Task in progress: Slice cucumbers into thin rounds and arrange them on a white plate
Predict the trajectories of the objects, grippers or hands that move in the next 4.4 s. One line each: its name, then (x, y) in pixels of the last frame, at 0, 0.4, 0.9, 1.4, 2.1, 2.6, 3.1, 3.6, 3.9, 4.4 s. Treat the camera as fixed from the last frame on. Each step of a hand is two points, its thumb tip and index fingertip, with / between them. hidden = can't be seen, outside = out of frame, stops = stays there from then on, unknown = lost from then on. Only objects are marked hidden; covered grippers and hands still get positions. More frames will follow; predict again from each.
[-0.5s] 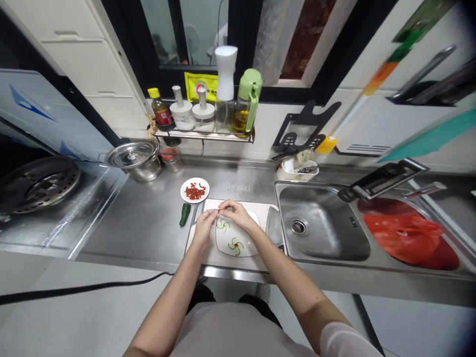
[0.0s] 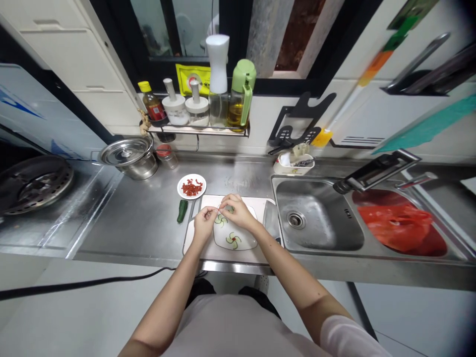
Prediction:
left hand: (217, 209)/(218, 212) (213, 212)/(214, 212) (216, 217)/(215, 217) (217, 219)/(217, 217) (218, 219)/(218, 218) (218, 219)/(218, 218) (216, 217)/(215, 216) (211, 223)/(209, 220) (214, 231)/(212, 226) unknown
right hand: (221, 209)/(220, 210) (224, 213)/(223, 215) (222, 218)/(222, 220) (221, 219)/(222, 221) (222, 218)/(222, 220) (221, 218)/(222, 221) (228, 212)/(228, 215) (263, 224)/(261, 223) (257, 239)/(256, 233) (257, 240)/(255, 235)

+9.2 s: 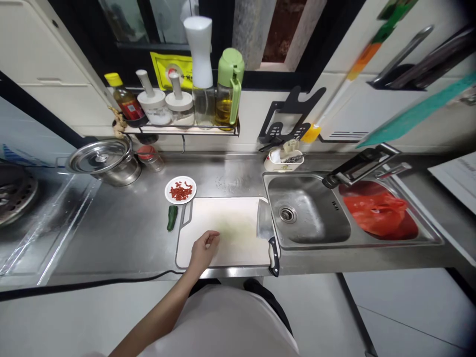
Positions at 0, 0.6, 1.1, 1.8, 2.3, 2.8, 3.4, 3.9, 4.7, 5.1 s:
empty white square plate: hidden hidden hidden (342, 234) (302, 208) (255, 189) (235, 182) stops
left hand: (218, 237)/(219, 234) (218, 235)/(218, 232) (216, 237)/(215, 234) (231, 234)/(231, 231) (245, 228)/(245, 225) (237, 200)/(233, 199) (223, 192)/(218, 191) (219, 193)/(216, 191) stops

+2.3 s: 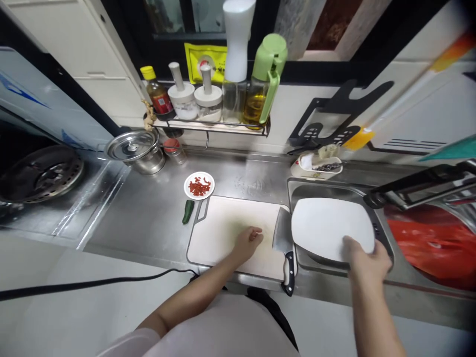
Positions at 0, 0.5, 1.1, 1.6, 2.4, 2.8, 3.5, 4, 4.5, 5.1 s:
empty white square plate: (332, 229) (276, 198) (255, 186) (252, 186) stops
dark green cucumber piece: (188, 211) (188, 211) (188, 211) (188, 211) (188, 211) (188, 211) (188, 210) (186, 208) (218, 233) (228, 235)
black-handled kitchen knife: (284, 241) (284, 241) (284, 241) (284, 241) (284, 241) (284, 241) (284, 244) (283, 245) (291, 249) (288, 247)
left hand: (260, 237)/(260, 234) (255, 206)/(250, 205) (240, 195)/(235, 193) (236, 195)/(233, 192) (234, 197)/(232, 192) (234, 197)/(232, 192) (193, 210)/(189, 205) (191, 210)/(185, 203) (221, 239)/(221, 227) (228, 238)/(231, 231)
right hand: (345, 235)/(355, 232) (287, 202)/(293, 199) (265, 191)/(272, 193) (261, 192)/(269, 194) (258, 193)/(268, 195) (258, 193)/(273, 191) (285, 243)/(294, 244) (282, 252)/(292, 246) (286, 253)/(291, 253) (284, 249)/(285, 248)

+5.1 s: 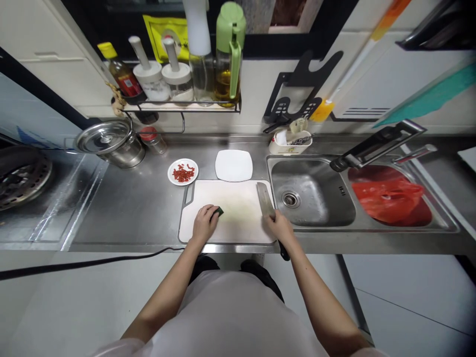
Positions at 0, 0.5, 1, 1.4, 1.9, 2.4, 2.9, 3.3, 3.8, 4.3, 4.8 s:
black-handled kitchen knife: (266, 206) (230, 212) (225, 210) (225, 211) (231, 220) (230, 218) (228, 215) (225, 212) (221, 209) (219, 206) (218, 205)
right hand: (268, 215)/(269, 216) (237, 222)/(239, 222) (233, 221)/(235, 221) (234, 223)/(235, 222) (241, 232)/(241, 232) (241, 231)/(241, 231) (238, 228)/(237, 226) (233, 223)/(233, 222) (230, 219)/(230, 218) (229, 217)/(228, 217) (228, 216)/(227, 216)

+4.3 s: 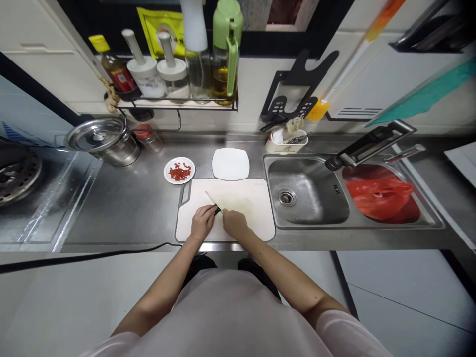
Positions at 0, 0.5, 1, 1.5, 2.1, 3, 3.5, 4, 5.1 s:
black-handled kitchen knife: (216, 204) (214, 203) (212, 201) (225, 215) (214, 203) (224, 213) (216, 203) (214, 201) (218, 205)
right hand: (226, 215)/(225, 215) (225, 215)/(224, 214) (223, 212)/(220, 211) (233, 227)/(232, 226) (222, 212)/(222, 213) (233, 223)/(233, 223) (225, 213)/(225, 213) (223, 211)/(223, 211) (227, 215)/(227, 215)

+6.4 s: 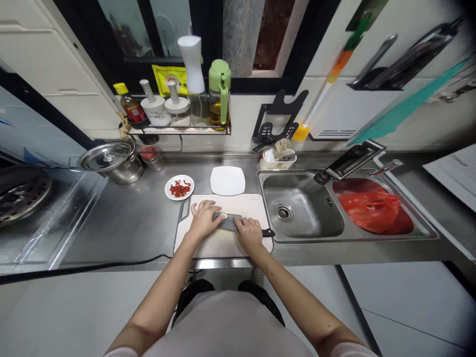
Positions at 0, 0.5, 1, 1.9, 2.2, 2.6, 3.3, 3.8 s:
black-handled kitchen knife: (233, 223) (233, 223) (238, 217) (236, 216) (236, 217) (236, 216) (224, 219) (218, 222)
thin round cucumber slice: (224, 215) (222, 210) (196, 202) stops
left hand: (223, 215)/(222, 210) (219, 209)/(219, 209) (195, 200)/(195, 198) (196, 198)/(197, 197) (197, 200)/(199, 201) (202, 210)/(203, 209) (211, 226)/(212, 223) (212, 226)/(215, 221)
right hand: (238, 225)/(234, 216) (241, 226)/(237, 217) (251, 226)/(249, 216) (248, 223)/(247, 217) (248, 224)/(248, 218) (247, 224)/(245, 221) (232, 229)/(233, 230) (227, 232)/(228, 232)

